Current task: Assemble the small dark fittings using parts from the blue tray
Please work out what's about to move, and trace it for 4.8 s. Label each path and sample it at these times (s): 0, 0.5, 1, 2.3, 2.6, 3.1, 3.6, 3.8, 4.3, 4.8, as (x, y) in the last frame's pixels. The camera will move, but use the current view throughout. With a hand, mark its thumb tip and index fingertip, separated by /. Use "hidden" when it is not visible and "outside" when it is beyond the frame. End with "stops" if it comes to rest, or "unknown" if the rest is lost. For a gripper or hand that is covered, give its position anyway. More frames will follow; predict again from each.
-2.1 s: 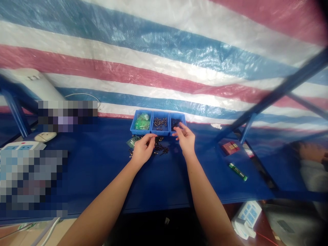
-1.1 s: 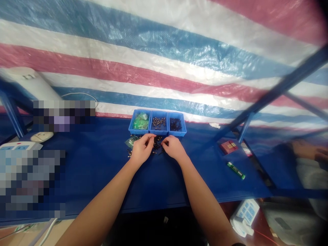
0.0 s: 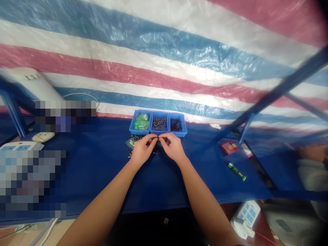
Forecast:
small dark fitting: (158, 138) (158, 138) (158, 137) (158, 137) (158, 137) (158, 137) (158, 139) (158, 138) (160, 138) (174, 129)
right hand: (163, 139)/(159, 138) (162, 139)/(159, 134) (162, 139)/(159, 135) (162, 139)/(158, 137) (162, 139)/(159, 137) (161, 140)/(158, 136) (160, 139)/(158, 139) (160, 138)/(158, 139) (163, 135)/(162, 135) (176, 130)/(176, 128)

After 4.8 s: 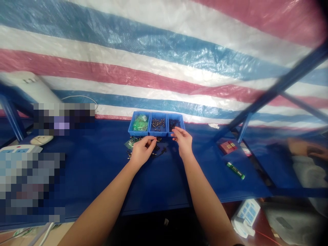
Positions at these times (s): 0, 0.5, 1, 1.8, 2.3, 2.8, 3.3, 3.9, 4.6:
small dark fitting: hidden (162, 140) (160, 141) (158, 138) (155, 139) stops
right hand: (175, 130)/(175, 128) (164, 141)/(163, 140) (163, 142)/(161, 142) (160, 138)/(160, 136) (158, 141)/(157, 137) (159, 139)/(158, 138) (158, 139)/(157, 140) (158, 140)/(157, 140) (157, 142)/(156, 135)

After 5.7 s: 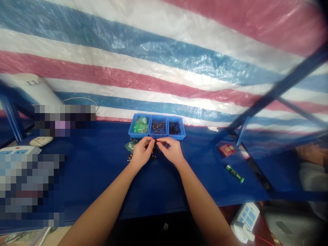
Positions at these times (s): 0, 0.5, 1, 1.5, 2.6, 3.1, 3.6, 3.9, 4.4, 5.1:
small dark fitting: (155, 141) (157, 142) (158, 141) (157, 142) (158, 140) (161, 140) (177, 129) hidden hidden hidden
right hand: (159, 144)/(157, 141) (160, 142)/(159, 142) (160, 142)/(160, 138) (158, 143)/(156, 143) (161, 141)/(159, 139) (164, 139)/(163, 137) (179, 133)/(181, 130) (176, 135)/(174, 134) (168, 142)/(167, 143) (164, 148)/(163, 148)

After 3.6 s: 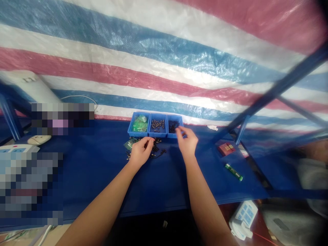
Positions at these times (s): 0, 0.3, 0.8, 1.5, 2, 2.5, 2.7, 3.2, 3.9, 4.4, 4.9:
small dark fitting: hidden hidden hidden (161, 145) (157, 141) stops
right hand: (179, 131)/(180, 129) (176, 133)/(174, 133) (167, 140)/(167, 142) (163, 147)/(162, 147) (160, 142)/(158, 141) (160, 142)/(158, 139) (160, 142)/(158, 138) (159, 142)/(158, 138) (159, 142)/(157, 138) (159, 142)/(157, 138) (159, 141)/(155, 143)

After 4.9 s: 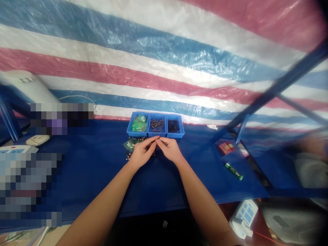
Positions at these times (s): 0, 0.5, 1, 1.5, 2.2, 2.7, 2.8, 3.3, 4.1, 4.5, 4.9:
small dark fitting: (156, 140) (157, 138) (157, 138) (158, 139) (159, 139) (170, 130) hidden hidden hidden hidden hidden
small dark fitting: hidden hidden hidden hidden hidden hidden hidden (160, 152) (159, 141) (157, 141) (156, 140)
right hand: (158, 141)/(153, 143) (161, 137)/(158, 137) (161, 138)/(158, 136) (162, 136)/(159, 134) (163, 135)/(163, 136) (171, 132)/(170, 130) (167, 136)/(166, 135) (162, 152)/(166, 152) (162, 141)/(161, 142) (159, 142)/(158, 143) (160, 141)/(158, 140)

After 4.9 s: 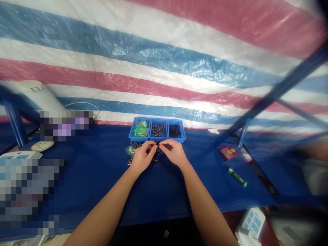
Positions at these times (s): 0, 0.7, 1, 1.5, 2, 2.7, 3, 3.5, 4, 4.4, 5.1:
small dark fitting: (158, 145) (158, 145) (157, 144) (158, 144) (157, 144) (158, 144) (160, 143) (172, 137) (174, 134) hidden hidden
small dark fitting: hidden hidden hidden hidden hidden hidden hidden hidden hidden (159, 159) (157, 145)
right hand: (161, 146)/(159, 145) (160, 147)/(158, 143) (161, 146)/(159, 144) (161, 146)/(159, 144) (160, 147)/(158, 144) (160, 143)/(159, 145) (162, 142)/(161, 143) (173, 135)/(172, 140) (173, 135)/(173, 135) (161, 162)/(160, 159) (160, 147)/(158, 145)

